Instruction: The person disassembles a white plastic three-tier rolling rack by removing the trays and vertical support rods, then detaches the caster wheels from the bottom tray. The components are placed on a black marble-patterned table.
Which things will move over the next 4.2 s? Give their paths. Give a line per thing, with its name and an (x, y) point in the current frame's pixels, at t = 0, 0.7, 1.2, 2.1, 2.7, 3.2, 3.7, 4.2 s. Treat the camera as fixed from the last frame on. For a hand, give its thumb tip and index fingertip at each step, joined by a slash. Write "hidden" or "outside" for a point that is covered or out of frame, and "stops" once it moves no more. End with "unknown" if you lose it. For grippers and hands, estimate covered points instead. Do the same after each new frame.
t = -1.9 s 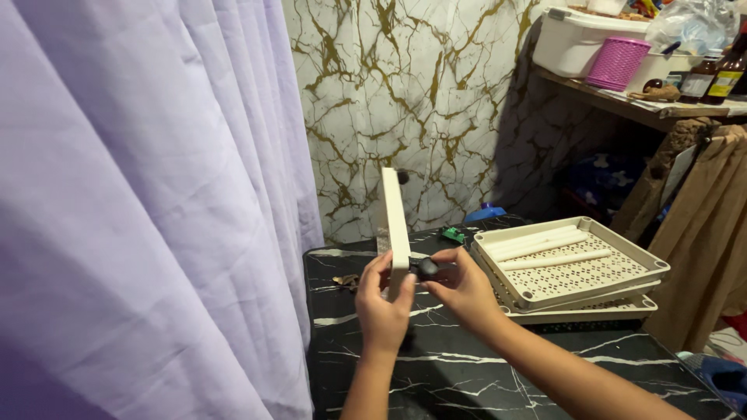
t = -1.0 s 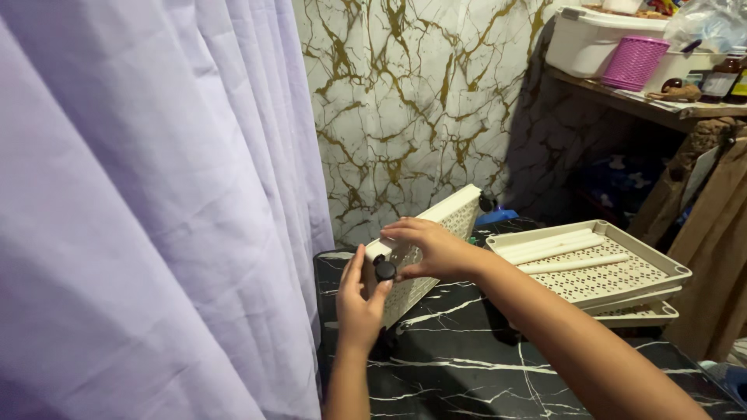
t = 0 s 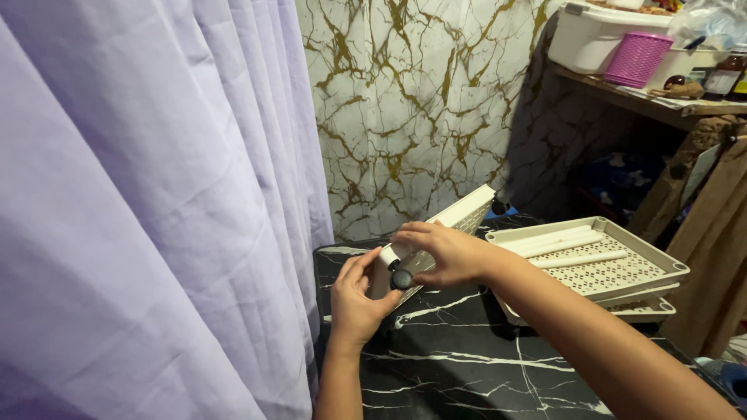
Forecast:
white perforated tray with casters: (437, 239) (416, 237) (389, 231) (400, 231) (399, 231) (394, 227) (386, 235) (390, 259)
black caster wheel: (402, 279) (402, 276) (423, 268) (440, 271) (436, 267) (421, 263) (427, 267) (429, 323)
left hand: (400, 291)/(383, 250) (405, 286)/(370, 250) (402, 270)/(387, 251) (416, 272)/(401, 252) (414, 271)/(400, 252) (406, 270)/(393, 251) (412, 271)/(400, 245) (420, 304)/(428, 288)
right hand: (418, 283)/(393, 238) (419, 278)/(406, 235) (425, 280)/(422, 255) (450, 248)/(441, 248) (433, 278)/(436, 252) (429, 263)/(425, 255) (437, 250)/(426, 263) (431, 315)/(422, 316)

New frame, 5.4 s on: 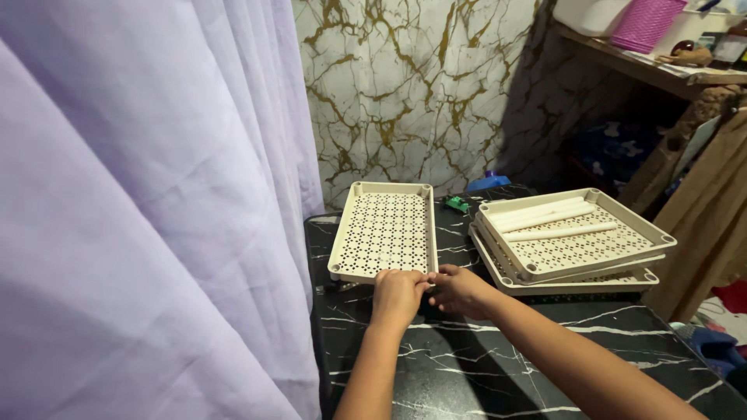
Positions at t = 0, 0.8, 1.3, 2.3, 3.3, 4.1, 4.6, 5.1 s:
white perforated tray with casters: (385, 233) (395, 235) (396, 232) (390, 225) (402, 198) (379, 233) (391, 242) (394, 244)
black caster wheel: (430, 296) (438, 299) (438, 299) (445, 265) (447, 227) (445, 274) hidden hidden
left hand: (428, 284)/(424, 283) (418, 283)/(417, 285) (418, 282)/(418, 282) (413, 258)/(411, 251) (400, 235)/(396, 232) (422, 272)/(435, 261) (442, 293)/(444, 280) (374, 268)/(370, 265)
right hand: (431, 274)/(427, 278) (471, 183)/(477, 213) (472, 194)/(470, 221) (454, 261)/(457, 245) (448, 237)/(444, 215) (454, 268)/(454, 262) (460, 273)/(457, 266) (538, 233)/(523, 227)

